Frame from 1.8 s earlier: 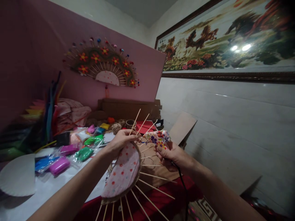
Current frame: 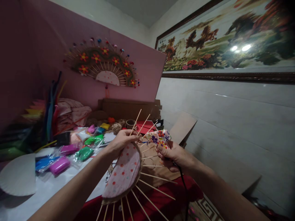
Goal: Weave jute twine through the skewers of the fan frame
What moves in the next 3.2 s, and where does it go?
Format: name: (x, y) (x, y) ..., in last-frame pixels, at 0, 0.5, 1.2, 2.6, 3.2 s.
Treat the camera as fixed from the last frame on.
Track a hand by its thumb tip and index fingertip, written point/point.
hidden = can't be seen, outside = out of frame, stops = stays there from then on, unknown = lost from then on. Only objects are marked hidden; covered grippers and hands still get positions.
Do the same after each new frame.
polka-dot fan frame with skewers: (128, 171) (128, 171) (128, 171) (126, 169) (121, 162)
floral hot glue gun: (161, 139) (161, 139) (161, 138) (174, 128) (157, 149)
left hand: (141, 138)/(141, 138) (141, 138)/(141, 138) (141, 138)/(142, 138) (137, 136)/(137, 136) (130, 129)/(131, 128)
right hand: (156, 146)/(161, 149) (157, 146)/(160, 149) (157, 145)/(160, 149) (173, 132)/(168, 133) (160, 153)/(159, 151)

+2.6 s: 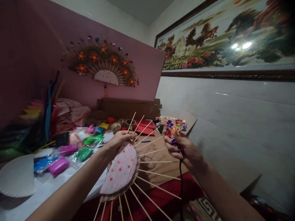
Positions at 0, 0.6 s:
polka-dot fan frame with skewers: (125, 169) (120, 162)
floral hot glue gun: (173, 127) (157, 148)
left hand: (136, 136)/(136, 136) (129, 129)/(130, 127)
right hand: (173, 132)/(167, 132) (159, 152)/(158, 150)

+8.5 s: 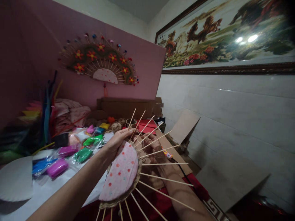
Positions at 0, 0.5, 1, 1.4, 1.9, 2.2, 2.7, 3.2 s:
polka-dot fan frame with skewers: (125, 173) (125, 170) (118, 162) (113, 157) (112, 157) (114, 159) stops
jute twine strand: hidden hidden hidden (149, 138) (158, 129) (158, 122) (159, 130) (138, 151)
left hand: (136, 130)/(138, 132) (134, 129)/(136, 130) (123, 121)/(128, 121) (118, 119)/(121, 117) (118, 119)/(121, 118) (122, 121)/(125, 121) stops

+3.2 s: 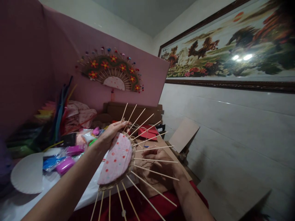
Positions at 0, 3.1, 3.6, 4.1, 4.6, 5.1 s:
polka-dot fan frame with skewers: (121, 160) (129, 167) stops
floral hot glue gun: (161, 154) (161, 154) (161, 154) (161, 154) (163, 154) (196, 138)
jute twine strand: (142, 154) hidden hidden (154, 173) stops
left hand: (128, 123)/(131, 123) (133, 139)/(139, 133) (133, 139)/(139, 133) (133, 138)/(139, 132) (133, 139)/(139, 132) (135, 141)/(140, 134)

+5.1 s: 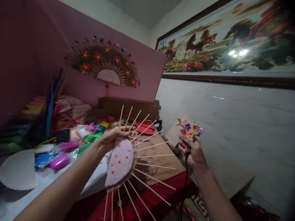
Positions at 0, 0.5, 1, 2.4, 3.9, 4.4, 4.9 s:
floral hot glue gun: (189, 131) (162, 135) (158, 135) (158, 135) (160, 134) (156, 136) (160, 134)
left hand: (130, 135)/(135, 128) (135, 138)/(140, 132) (136, 139)/(141, 132) stops
right hand: (183, 136)/(184, 135) (159, 143)/(163, 151) (154, 142)/(161, 147) (154, 141)/(161, 146) (156, 139)/(159, 144) (153, 142)/(159, 146) (157, 140)/(155, 144)

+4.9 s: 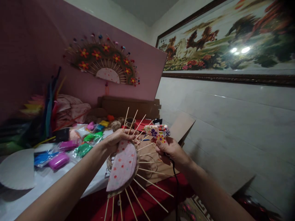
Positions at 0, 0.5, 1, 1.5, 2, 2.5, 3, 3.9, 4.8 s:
polka-dot fan frame with skewers: (126, 166) (126, 167) (126, 167) (120, 158) (121, 160) (123, 166) stops
floral hot glue gun: (159, 133) (158, 130) (162, 128) (166, 134) (153, 150) hidden hidden hidden hidden
jute twine strand: (149, 165) (149, 165) (149, 165) (149, 165) (149, 165) (139, 145) (141, 146) (144, 147) (146, 146)
left hand: (135, 139)/(139, 134) (135, 140)/(139, 134) (135, 140)/(139, 134) (126, 128)/(130, 124) (127, 129)/(133, 123) (132, 134)/(137, 128) (133, 136)/(140, 130) stops
right hand: (157, 139)/(155, 143) (156, 135)/(156, 139) (161, 134)/(160, 139) (165, 138)/(165, 137) (154, 148)/(152, 144) (140, 142)/(136, 142) unknown

